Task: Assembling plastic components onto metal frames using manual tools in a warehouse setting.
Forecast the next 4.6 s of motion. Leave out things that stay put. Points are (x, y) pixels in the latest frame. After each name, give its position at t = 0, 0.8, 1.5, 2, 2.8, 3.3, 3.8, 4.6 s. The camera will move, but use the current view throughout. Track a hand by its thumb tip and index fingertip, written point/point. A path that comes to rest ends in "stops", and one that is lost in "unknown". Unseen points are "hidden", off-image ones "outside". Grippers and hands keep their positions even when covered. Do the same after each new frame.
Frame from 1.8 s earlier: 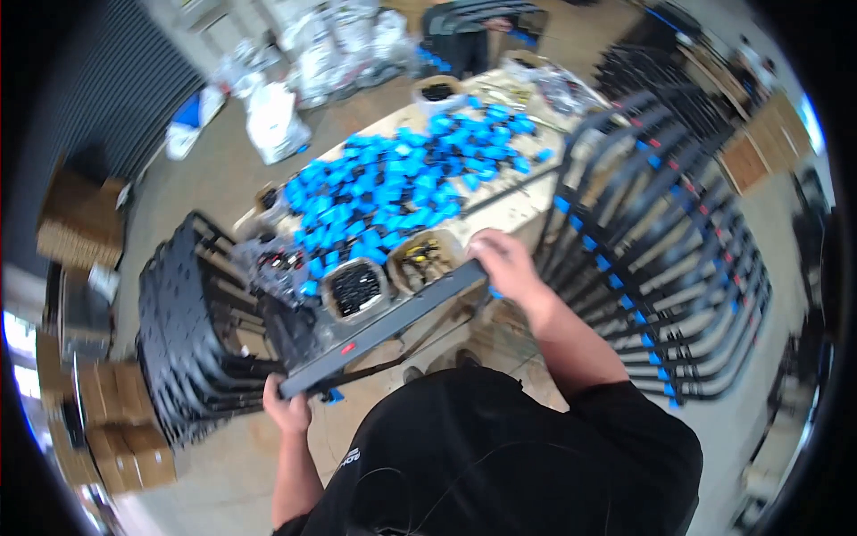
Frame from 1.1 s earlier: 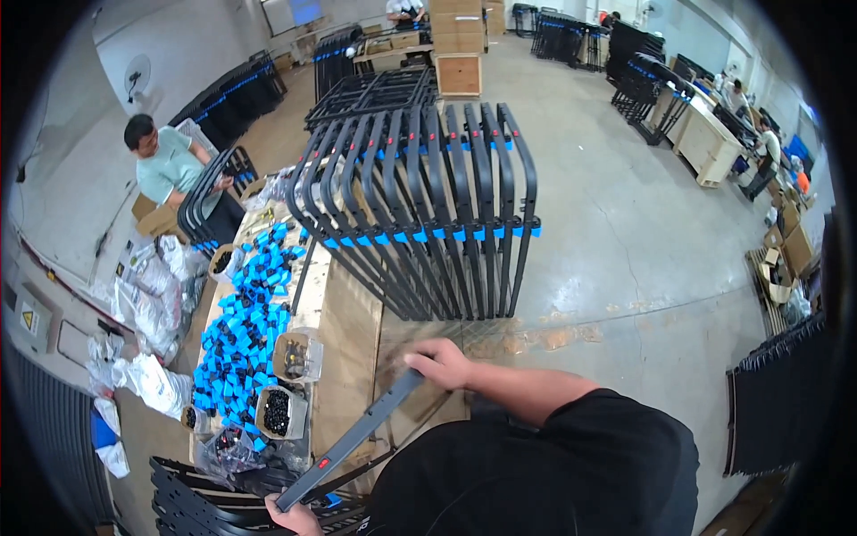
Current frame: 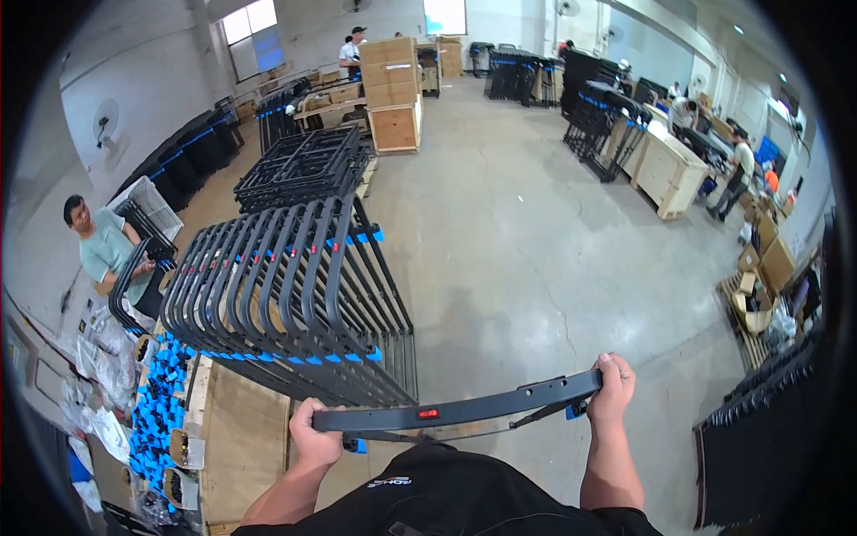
black metal frame with red insert and blue clips: (462, 411) (370, 289) (375, 244) (365, 240) (358, 253) stops
left hand: (342, 410)/(326, 420) (319, 383)/(315, 392) (375, 335)/(374, 334) (371, 328)/(360, 330) (465, 494)/(467, 499) outside outside unknown
right hand: (605, 357)/(599, 376) (417, 206)/(423, 217) (366, 198)/(375, 203) (360, 194)/(364, 199) (433, 395)/(437, 397) (430, 423)/(430, 423) unknown

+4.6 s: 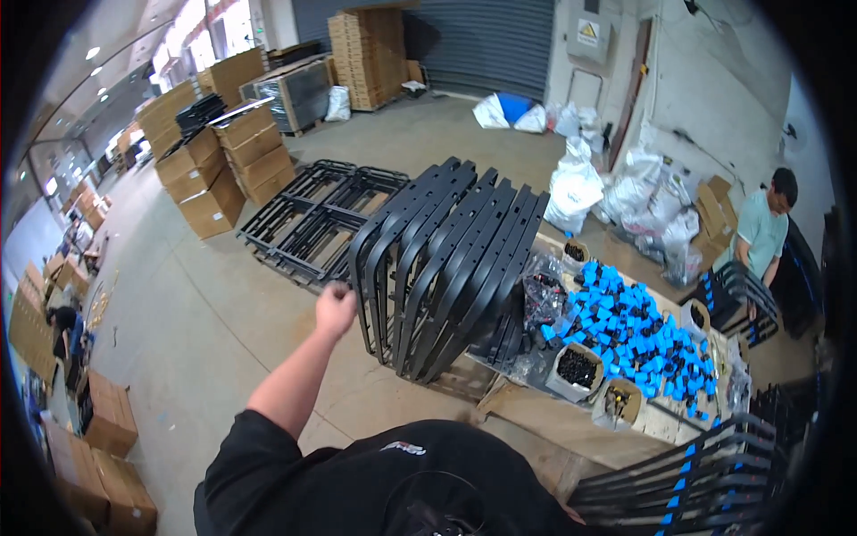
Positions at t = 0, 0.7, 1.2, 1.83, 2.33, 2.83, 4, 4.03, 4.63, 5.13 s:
plain black U-shaped metal frame: (391, 204) (342, 182) (281, 260) (347, 379) (420, 430) (546, 440) (639, 373) (645, 372) stops
left hand: (350, 298)/(345, 294) (317, 233)/(315, 231) (290, 357)/(289, 359) (387, 447)/(375, 438) (286, 417)/(286, 421) (419, 373)/(413, 382) (563, 323)/(557, 322) (574, 325)/(568, 318) (612, 343)/(597, 340) (609, 344)/(593, 341)
right hand: (522, 451)/(517, 459) (505, 418)/(506, 427) (482, 427)/(488, 433) (431, 434)/(426, 418) (477, 425)/(486, 417) (623, 459)/(634, 456) (632, 446)/(639, 447) (610, 459)/(614, 463) (513, 502)/(506, 511) (515, 502)/(517, 495)

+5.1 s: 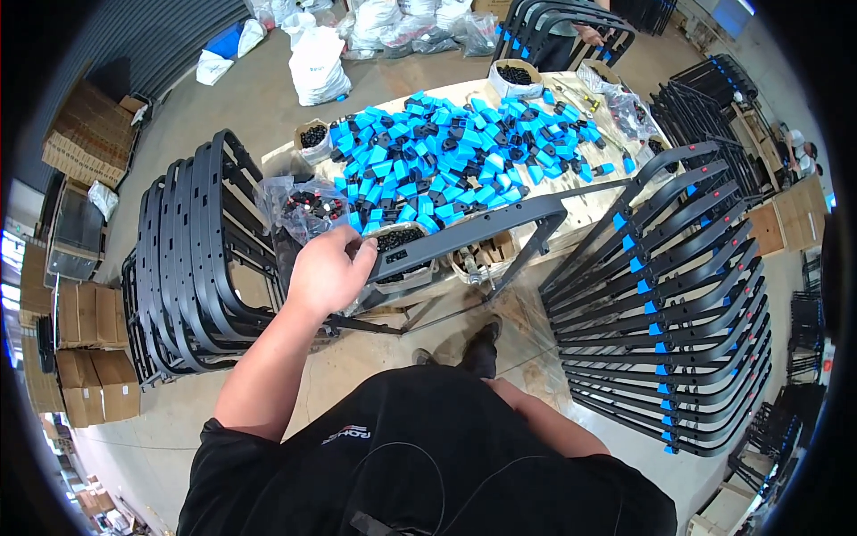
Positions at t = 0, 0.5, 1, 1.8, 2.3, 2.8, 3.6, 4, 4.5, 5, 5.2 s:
plain black U-shaped metal frame: (449, 239) (444, 242) (439, 241) (426, 248) (427, 248) (430, 247) (432, 245) (459, 235) (438, 244) stops
handful of black bolts: hidden hidden hidden hidden hidden hidden (474, 262) (512, 287) (559, 289) (581, 325) (565, 332)
left hand: (370, 246)/(355, 253) (370, 247)/(356, 252) (369, 247)/(356, 251) (370, 245)/(355, 253) (368, 246)/(353, 255) (372, 245)/(357, 253) (368, 246)/(354, 251) (349, 242)/(338, 244) (415, 282)/(406, 278) (400, 268)/(394, 264) (389, 252)/(384, 250)
right hand: (478, 397)/(479, 382) (486, 393)/(489, 395) (511, 326)/(515, 323) (482, 250)/(477, 242) (470, 246)/(464, 236) (473, 249)/(469, 244) (479, 251)/(475, 246) (506, 273)/(502, 280) (551, 278)/(544, 282) (572, 311)/(569, 314) (561, 320)/(560, 324)

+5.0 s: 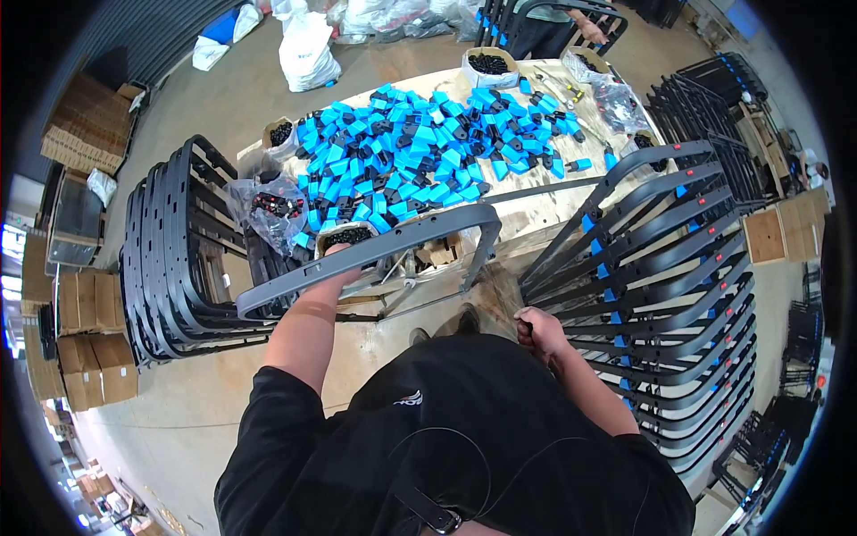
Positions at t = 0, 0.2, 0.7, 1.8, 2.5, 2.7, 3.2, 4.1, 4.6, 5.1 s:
handful of black bolts: (526, 328) (508, 335) (452, 328) hidden hidden hidden hidden (509, 299) (509, 275) (492, 245)
blue and black plastic clip: hidden hidden hidden hidden (343, 138) (361, 370) (395, 336) (428, 302) (465, 285) (476, 281)
blue and black plastic clip: hidden hidden hidden hidden (363, 133) (368, 349) (328, 258) (328, 258) hidden hidden
left hand: (349, 265)/(344, 261) (333, 252)/(330, 250) (438, 337)/(435, 318) (394, 139)/(403, 122) (347, 169)/(368, 131) (357, 380)/(395, 324) (336, 268)/(333, 271) (434, 294)/(433, 292) (471, 275)/(469, 279) (486, 274)/(481, 277)
right hand: (517, 313)/(514, 316) (503, 324)/(503, 327) (448, 302)/(445, 326) (532, 323)/(533, 336) (502, 319)/(506, 331) (480, 322)/(485, 334) (469, 329)/(476, 342) (509, 296)/(497, 289) (502, 259)/(495, 264) (489, 243)/(493, 264)

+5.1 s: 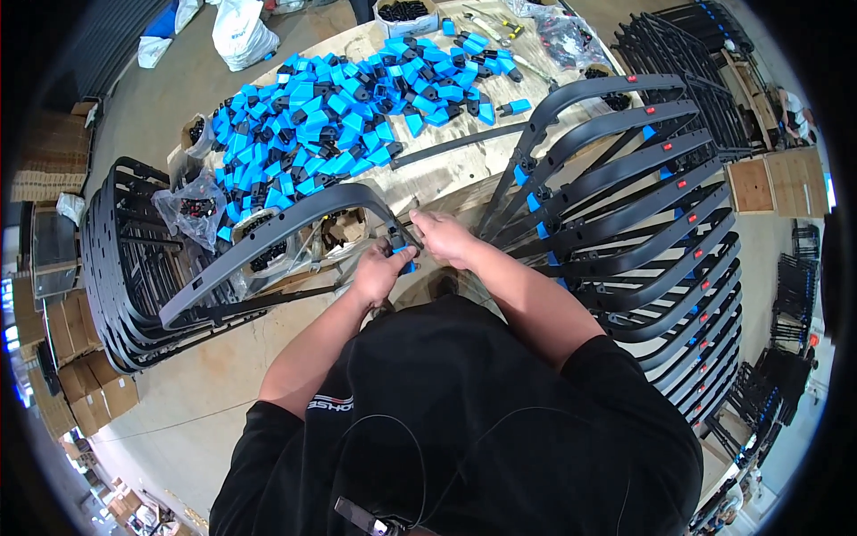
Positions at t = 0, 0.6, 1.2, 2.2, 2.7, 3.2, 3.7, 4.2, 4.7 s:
blue and black plastic clip: (402, 256) (401, 243) (400, 244) (394, 239) (395, 235) (394, 235) (399, 242) (399, 240) (394, 237)
left hand: (411, 248)/(408, 250) (405, 244)/(402, 237) (399, 237)/(402, 236) (404, 249)/(404, 236) (410, 248)/(408, 233) (409, 247)/(407, 232) (409, 246)/(406, 233) (406, 242)/(407, 237) (402, 236)/(400, 229)
right hand: (412, 213)/(418, 237) (402, 216)/(415, 232) (399, 209)/(406, 229) (391, 239)/(419, 225) (393, 236)/(421, 222) (396, 235)/(419, 221) (404, 210)/(408, 216) (404, 208)/(404, 221) (403, 205)/(408, 223)

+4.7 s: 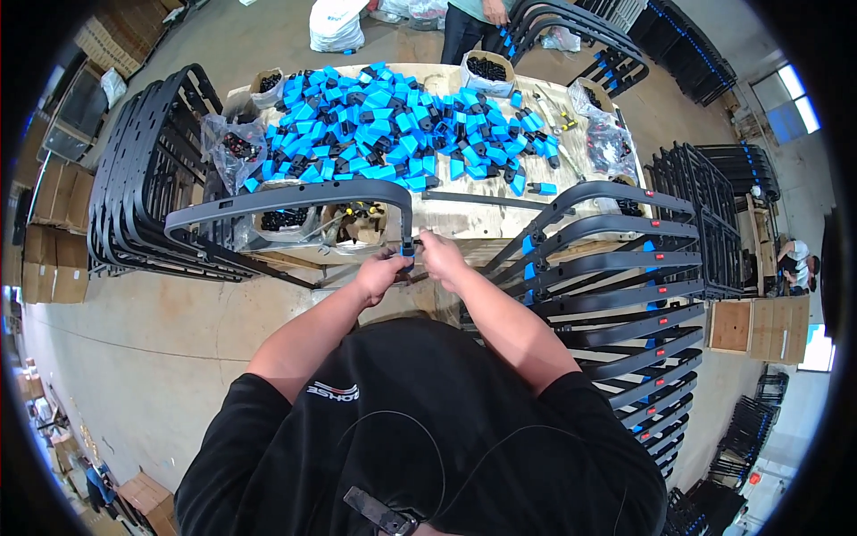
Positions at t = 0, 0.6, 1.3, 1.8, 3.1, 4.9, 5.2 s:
plain black U-shaped metal frame: (291, 197) (291, 197) (291, 197) (291, 197) (320, 177) (287, 189) (231, 212)
flat black metal strip: hidden hidden (226, 221) (280, 306) (454, 250) (396, 291) (296, 281)
left hand: (409, 258)/(409, 252) (272, 299)/(277, 298) (226, 237)/(225, 240) (253, 329)/(258, 336) (334, 208)/(330, 179) (342, 206)/(336, 166) (285, 326)/(290, 262)
right hand: (423, 231)/(420, 249) (447, 291)/(455, 306) (423, 352)/(429, 361) (386, 329)/(393, 342) (431, 269)/(434, 274) (393, 319)/(407, 319) (291, 324)/(309, 299)

